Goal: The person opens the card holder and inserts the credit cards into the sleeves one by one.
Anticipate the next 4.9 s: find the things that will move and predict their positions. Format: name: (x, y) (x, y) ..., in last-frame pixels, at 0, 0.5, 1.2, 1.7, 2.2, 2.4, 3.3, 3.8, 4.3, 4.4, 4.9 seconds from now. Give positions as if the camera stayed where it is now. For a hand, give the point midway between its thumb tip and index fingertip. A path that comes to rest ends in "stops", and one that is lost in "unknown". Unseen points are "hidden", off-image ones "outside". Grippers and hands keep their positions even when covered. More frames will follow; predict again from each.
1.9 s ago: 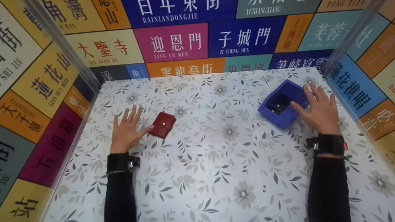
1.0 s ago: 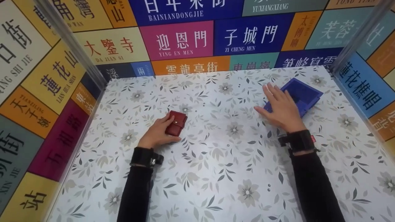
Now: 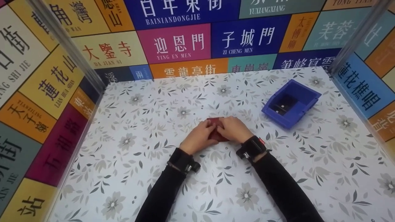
left hand: (221, 130) (221, 128) (221, 128) (220, 128) (223, 126) (214, 127) (197, 135) (198, 134) (202, 135) stops
right hand: (223, 125) (223, 125) (230, 124) (244, 126) (247, 127) (246, 127) (248, 127) (251, 127) (255, 122) (259, 113) (296, 92)

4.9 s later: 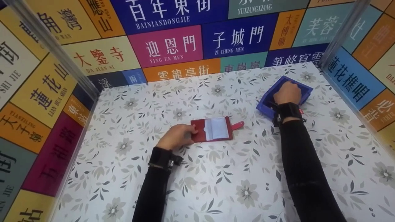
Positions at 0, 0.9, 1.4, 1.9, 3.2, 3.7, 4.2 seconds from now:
black credit card: hidden hidden hidden (287, 80) (265, 85) (234, 93) (204, 114)
left hand: (199, 135) (198, 135) (198, 136) (198, 136) (201, 129) (205, 116) (208, 113)
right hand: (288, 88) (287, 87) (288, 85) (292, 75) (272, 79) (241, 88) (211, 110)

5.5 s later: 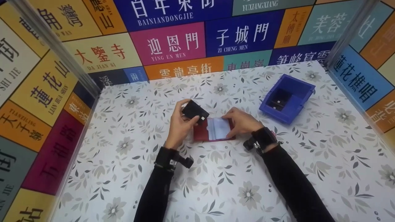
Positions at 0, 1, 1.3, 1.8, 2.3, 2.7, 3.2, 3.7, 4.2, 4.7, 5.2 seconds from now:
black credit card: (195, 112) (202, 117) (207, 123) (208, 126) (211, 129) (213, 129) (217, 128) (220, 128) stops
left hand: (200, 106) (204, 116) (207, 117) (208, 120) (213, 123) (214, 123) (216, 123) (222, 130) (221, 132) (219, 132) (212, 128)

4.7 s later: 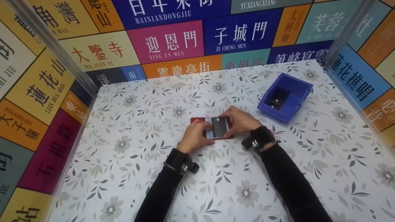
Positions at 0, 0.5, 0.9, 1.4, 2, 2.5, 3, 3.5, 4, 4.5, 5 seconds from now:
black credit card: (219, 126) (219, 126) (218, 127) (217, 126) (218, 124) (202, 128) stops
left hand: (217, 131) (210, 127) (211, 127) (211, 127) (210, 125) stops
right hand: (226, 125) (227, 124) (227, 124) (224, 117) (223, 113) (210, 123) (211, 119) (287, 69) (289, 88) (284, 93) (283, 92)

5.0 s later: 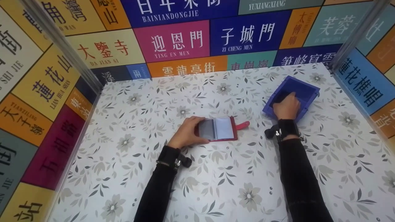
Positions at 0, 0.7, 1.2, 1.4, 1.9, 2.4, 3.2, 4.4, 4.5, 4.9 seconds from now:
black credit card: hidden (282, 95) (282, 95) (283, 95) (288, 90) (290, 79) (254, 86) (222, 115) stops
right hand: (289, 95) (290, 91) (289, 91) (292, 89) (296, 85) (297, 75) (260, 81) (228, 106) (229, 106) (227, 109)

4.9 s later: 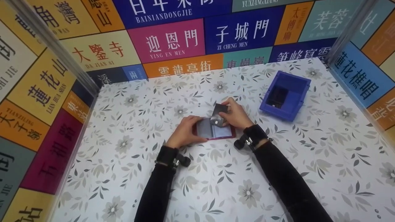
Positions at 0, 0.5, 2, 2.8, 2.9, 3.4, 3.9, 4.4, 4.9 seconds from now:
black credit card: (219, 115) (217, 122) (209, 127) (203, 128) stops
right hand: (224, 107) (221, 115) (215, 119) (213, 120) (212, 120) (210, 119) (209, 123) (214, 106) (258, 67)

